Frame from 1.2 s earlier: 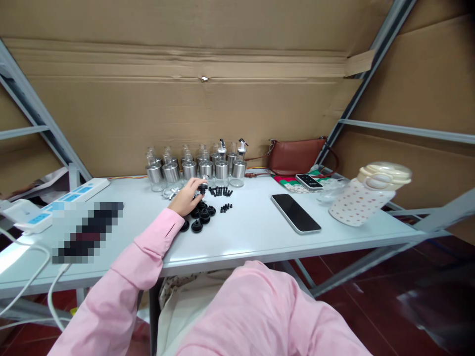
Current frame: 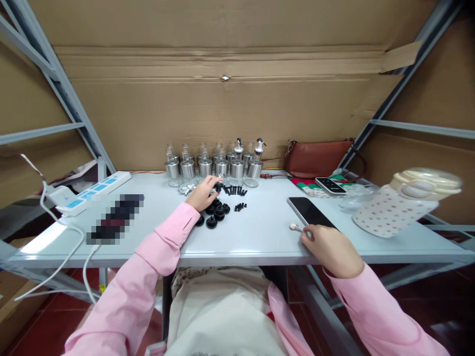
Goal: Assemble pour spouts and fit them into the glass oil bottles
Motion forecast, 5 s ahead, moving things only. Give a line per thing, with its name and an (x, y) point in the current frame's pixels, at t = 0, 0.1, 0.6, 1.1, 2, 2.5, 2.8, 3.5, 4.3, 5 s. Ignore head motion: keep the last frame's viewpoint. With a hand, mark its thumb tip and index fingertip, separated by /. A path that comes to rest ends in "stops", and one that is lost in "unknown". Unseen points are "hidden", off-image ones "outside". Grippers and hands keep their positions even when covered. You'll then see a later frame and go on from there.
silver pour spout with black stopper: (219, 185) (219, 186) (208, 178) (216, 178) (216, 178) (216, 178) (216, 179) (214, 182) stops
left hand: (218, 192)/(223, 181) (218, 193)/(224, 182) (210, 184)/(208, 173) (209, 182)/(212, 172) (212, 184)/(213, 174) (213, 185)/(214, 177) (217, 186)/(213, 177) (210, 186)/(216, 178) stops
right hand: (306, 232)/(305, 236) (295, 223)/(293, 220) (210, 182)/(215, 183) (218, 183)/(218, 178) (216, 183)/(220, 180) (218, 180)/(221, 181) (217, 180)/(220, 181) (219, 183)/(214, 177) (218, 189)/(217, 182) (220, 184)/(218, 181)

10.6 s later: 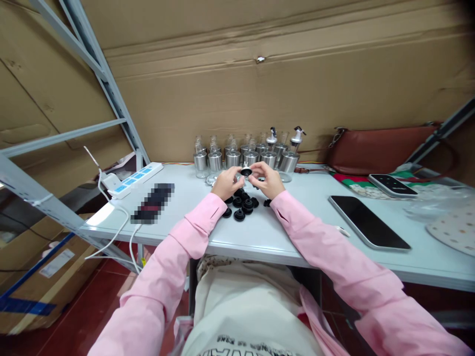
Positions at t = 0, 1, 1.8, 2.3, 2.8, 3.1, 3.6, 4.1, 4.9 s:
small black spout lever cap: hidden (270, 182) (256, 179) (252, 180) stops
left hand: (242, 178)/(244, 172) (243, 176)/(244, 173) (242, 180)/(242, 172) (249, 184)/(248, 175) (252, 191)/(250, 171) stops
right hand: (249, 178)/(250, 171) (269, 181)/(269, 182) (259, 177)/(261, 178) (253, 180)/(254, 179) (253, 176)/(253, 173) (250, 178)/(248, 176) (251, 176)/(251, 175) (251, 177)/(249, 175) (250, 179)/(253, 176)

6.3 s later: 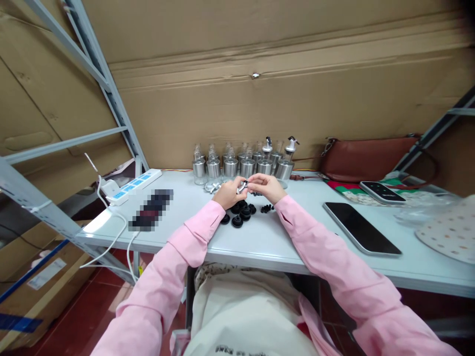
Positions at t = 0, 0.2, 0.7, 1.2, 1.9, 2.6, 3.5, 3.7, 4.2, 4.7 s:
left hand: (244, 191)/(245, 183) (244, 191)/(245, 182) (249, 195)/(246, 181) (252, 196)/(246, 180) (250, 193)/(245, 180) (243, 192)/(245, 181) (244, 196)/(238, 178) (244, 197)/(239, 178) (243, 191)/(240, 183) (241, 190)/(235, 180)
right hand: (247, 186)/(249, 183) (248, 184)/(249, 183) (246, 183)/(249, 182) (247, 183)/(249, 183) (246, 184)/(248, 181) (247, 187)/(249, 182) (239, 180)/(239, 178) (239, 182)/(240, 180) (241, 185)/(243, 182) (237, 180)/(240, 179)

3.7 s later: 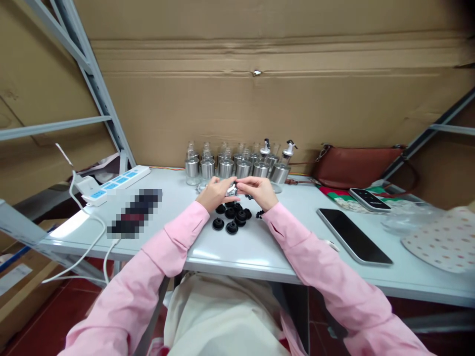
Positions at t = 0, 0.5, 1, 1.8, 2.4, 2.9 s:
silver pour spout with black stopper: (231, 190) (231, 191) (231, 187) (246, 144) stops
small black spout lever cap: (235, 185) (235, 186) (235, 182) (250, 136) hidden hidden
left hand: (239, 201)/(235, 180) (238, 195)/(236, 185) (236, 194)/(231, 182) (231, 185)/(225, 173) (241, 156)/(239, 144) (245, 153)/(244, 149)
right hand: (236, 185)/(237, 183) (238, 189)/(240, 185) (235, 183)/(236, 181) (250, 137)/(246, 135) (247, 138)/(243, 137) (249, 140)/(244, 138)

